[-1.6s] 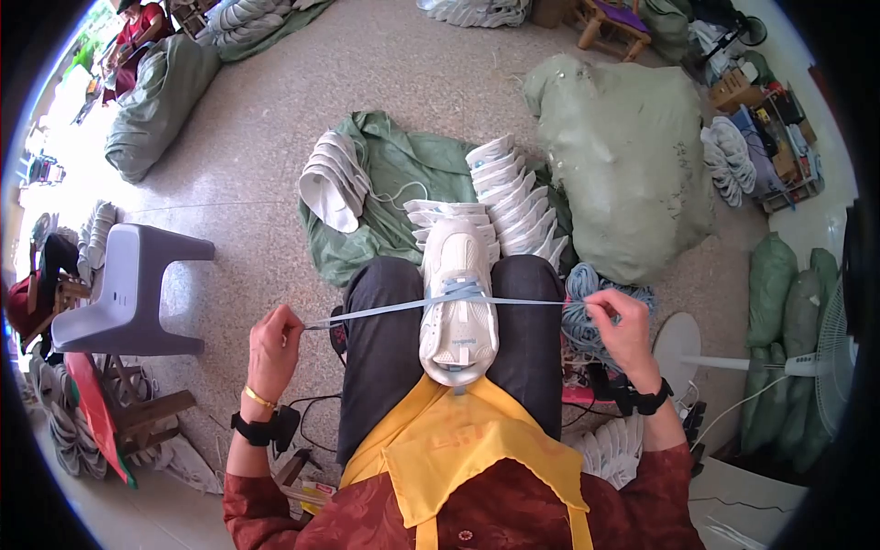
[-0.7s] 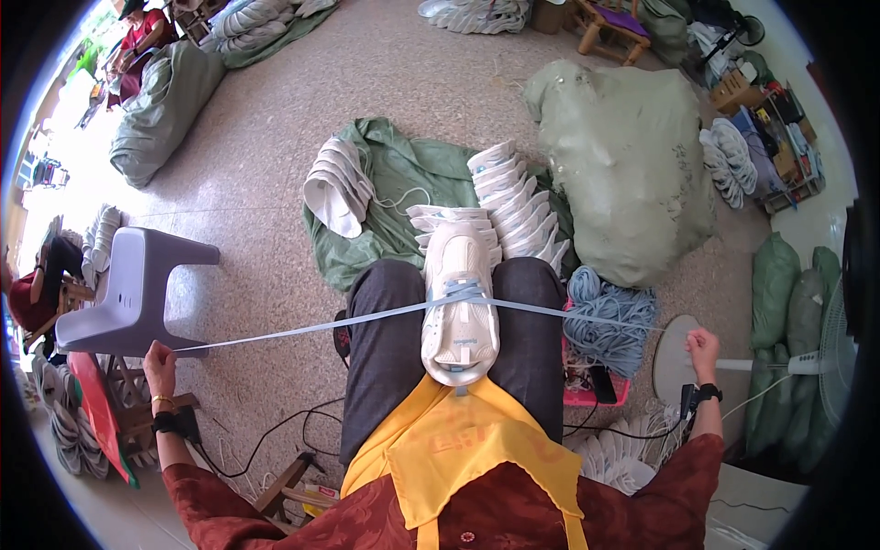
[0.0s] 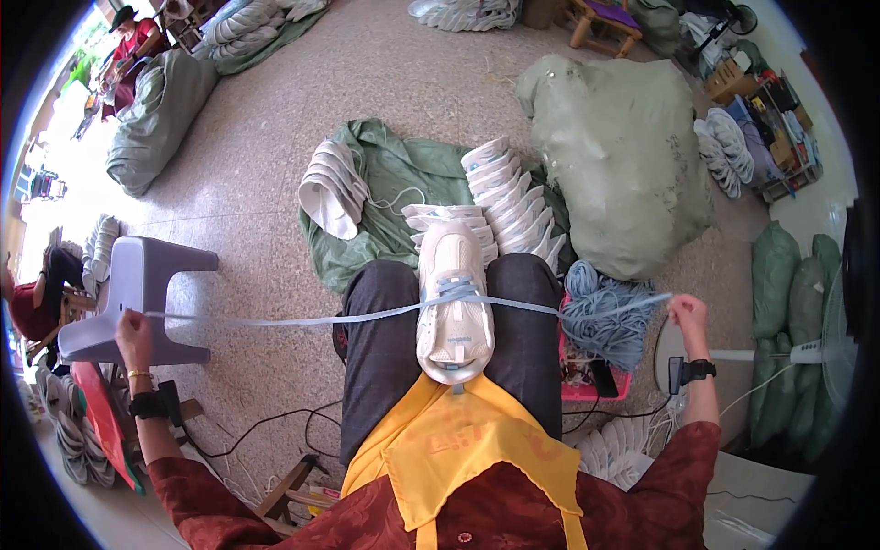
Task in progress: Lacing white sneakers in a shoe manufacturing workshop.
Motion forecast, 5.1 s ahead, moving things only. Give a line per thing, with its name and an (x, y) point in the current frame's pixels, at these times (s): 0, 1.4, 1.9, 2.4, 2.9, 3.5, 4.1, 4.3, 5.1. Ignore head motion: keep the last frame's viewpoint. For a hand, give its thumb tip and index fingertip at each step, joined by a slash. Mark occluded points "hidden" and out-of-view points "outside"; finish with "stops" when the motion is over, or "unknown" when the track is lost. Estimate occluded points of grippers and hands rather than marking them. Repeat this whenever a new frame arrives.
left hand: (142, 319)/(142, 322) (399, 324)/(393, 322) (402, 316)/(398, 315) (409, 309)/(404, 310) (412, 307)/(406, 308) (412, 305)/(409, 306) (417, 295)/(412, 296) (421, 294)/(417, 295) (428, 300)/(415, 296)
right hand: (670, 305)/(668, 305) (485, 287)/(488, 283) (487, 287)/(487, 284) (491, 291)/(494, 288) (494, 290)/(493, 285) (486, 288)/(487, 285) (496, 281)/(497, 293) (492, 301)/(502, 293) (488, 304)/(488, 287)

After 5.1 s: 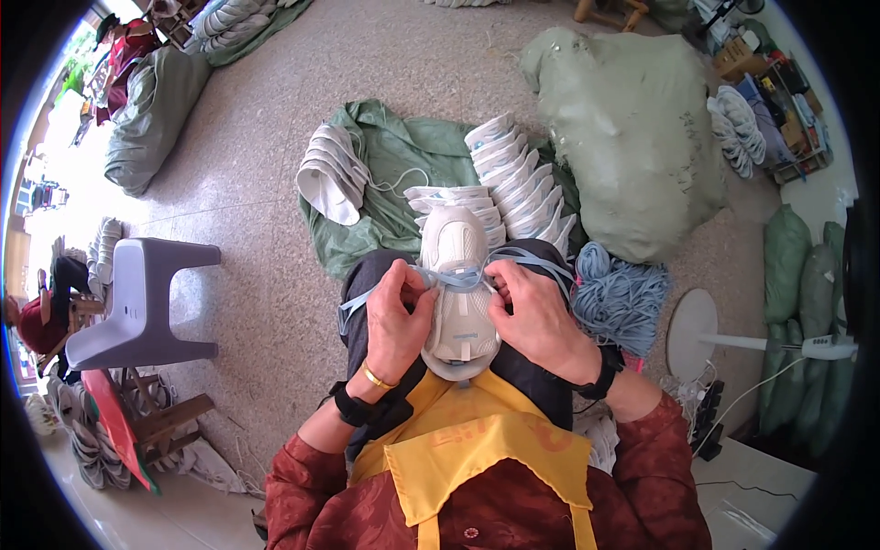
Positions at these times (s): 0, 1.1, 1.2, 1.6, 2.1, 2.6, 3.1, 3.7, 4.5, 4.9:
light blue shoelace: (459, 278) (452, 278) (449, 278) (442, 278) (451, 287) (454, 289) stops
left hand: (431, 292)/(417, 289) (440, 304)/(427, 289) (439, 303)/(427, 289) (431, 299)/(428, 289) (431, 293)/(427, 285) (426, 292)/(424, 300) (265, 330)/(258, 336) (416, 297)/(407, 295) (437, 298)/(430, 287) (439, 305)/(427, 302)
right hand: (494, 296)/(493, 277) (487, 294)/(481, 281) (473, 309)/(467, 299) (447, 298)/(451, 291) (479, 320)/(485, 315) (517, 290)/(521, 305) (657, 289)/(654, 293) (527, 311)/(535, 304) (601, 314)/(605, 314) (482, 302)/(487, 285)

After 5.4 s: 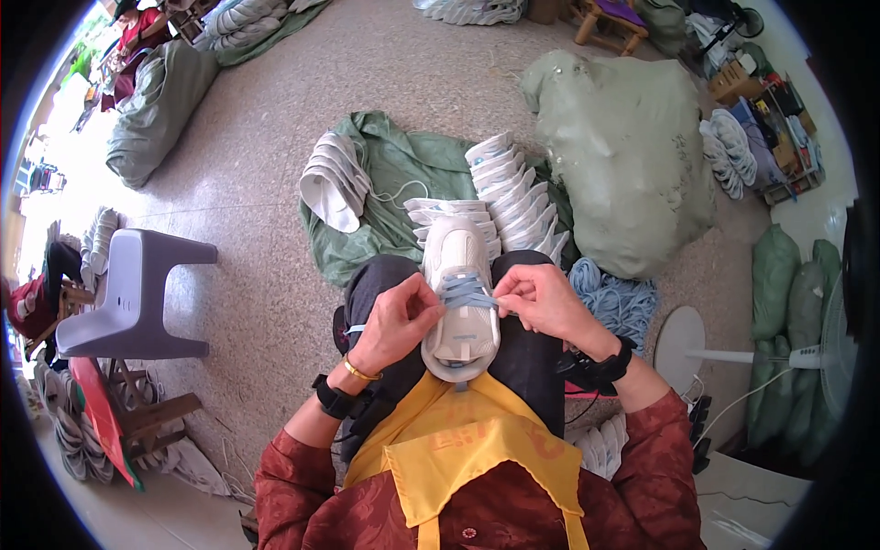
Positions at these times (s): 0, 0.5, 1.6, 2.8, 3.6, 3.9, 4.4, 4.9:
left hand: (441, 310)/(429, 308) (414, 315)/(401, 305) (361, 344)/(348, 339) (357, 331)/(346, 329) (333, 327)/(326, 327) (304, 336)/(297, 332) (219, 339)/(214, 341) (191, 339)/(187, 340)
right hand: (500, 298)/(497, 299) (504, 294)/(497, 289) (500, 313)/(501, 303) (508, 321)/(509, 308) (534, 300)/(536, 292) (584, 291)/(584, 286) (648, 303)/(647, 300) (671, 311)/(668, 307)

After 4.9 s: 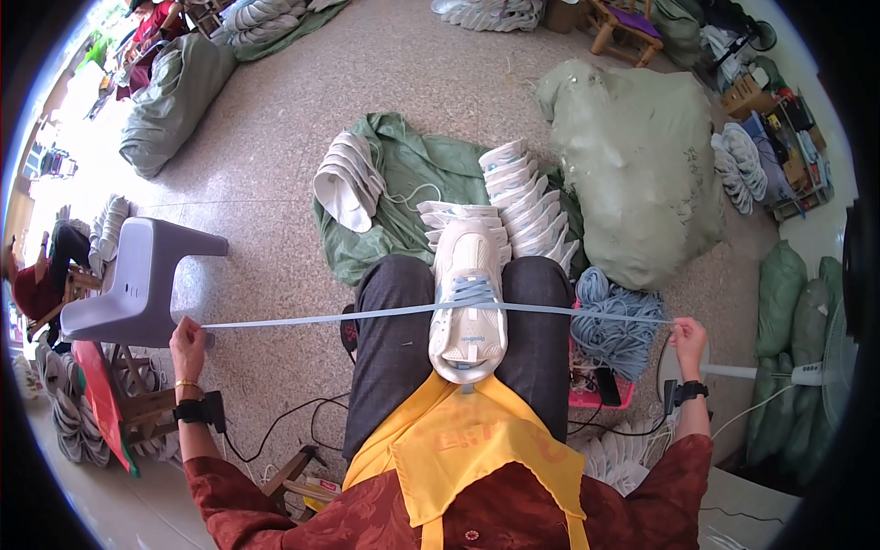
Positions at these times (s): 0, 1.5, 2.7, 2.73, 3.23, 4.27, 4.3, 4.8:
left hand: (198, 329)/(194, 330) (414, 328)/(408, 328) (420, 309)/(416, 311) (420, 309)/(416, 311) (423, 303)/(417, 305) (438, 299)/(429, 299) stops
right hand: (677, 324)/(674, 319) (506, 290)/(507, 291) (502, 291)/(502, 288) stops

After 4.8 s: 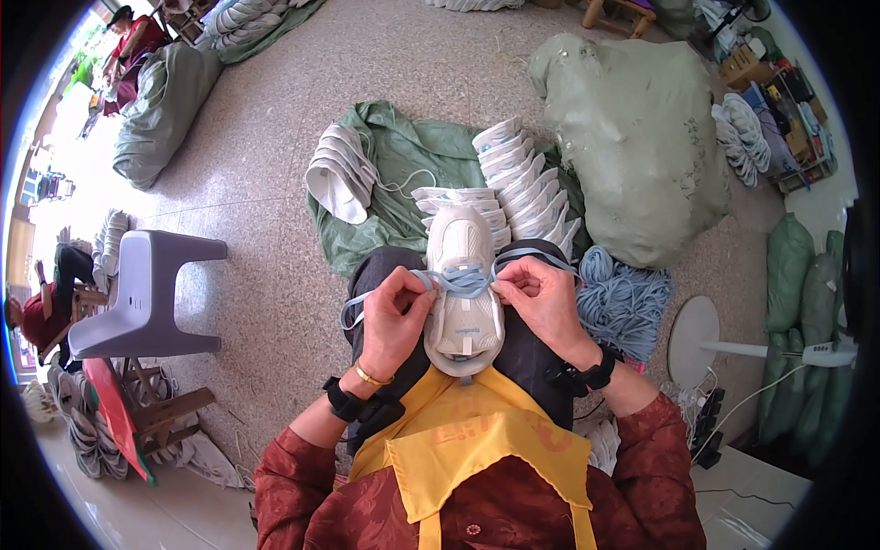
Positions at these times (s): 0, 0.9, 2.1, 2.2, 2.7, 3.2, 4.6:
left hand: (431, 292)/(423, 294) (437, 293)/(420, 294) (449, 310)/(435, 295) (448, 313)/(434, 296) (436, 307)/(435, 295) (472, 323)/(480, 303) (420, 293)/(409, 276)
right hand: (495, 284)/(500, 278) (499, 301)/(500, 284) (469, 307)/(472, 299) (462, 305)/(465, 297) (453, 300)/(461, 294) (486, 327)/(492, 328) (538, 301)/(541, 288)

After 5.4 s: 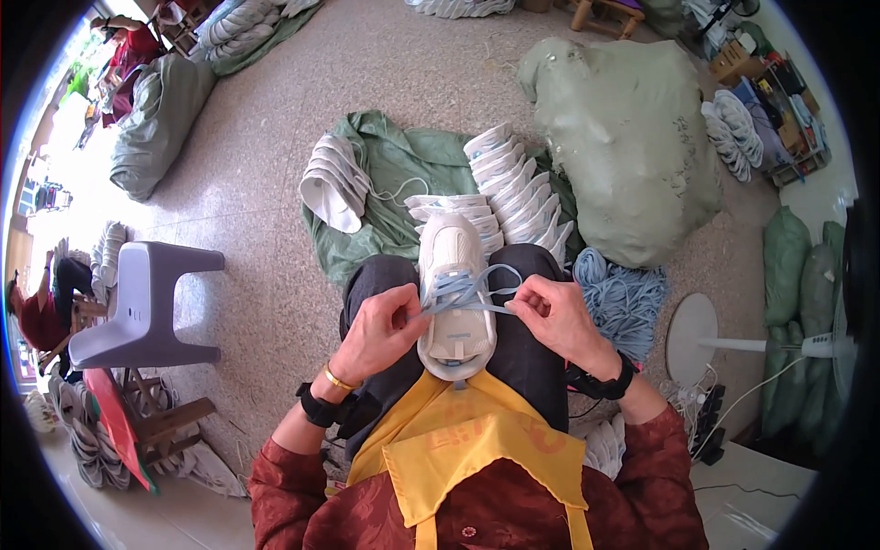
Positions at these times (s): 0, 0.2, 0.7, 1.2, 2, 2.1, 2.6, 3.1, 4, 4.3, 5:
left hand: (427, 319)/(410, 320) (423, 317)/(405, 319) (416, 300)/(405, 298) (426, 299)/(417, 304) (437, 316)/(424, 311) (438, 317)/(425, 312) (436, 319)/(420, 314) (338, 342)/(322, 335) (370, 340)/(361, 337) (357, 340)/(348, 340) (365, 238)/(362, 231)
right hand: (511, 304)/(522, 302) (513, 306)/(523, 304) (477, 294)/(478, 278) (511, 319)/(522, 320) (489, 297)/(489, 279) (477, 298)/(480, 285) (484, 295)/(490, 291) (483, 291)/(491, 288) (492, 314)/(499, 308) (493, 319)/(501, 312) (500, 327)/(504, 324)

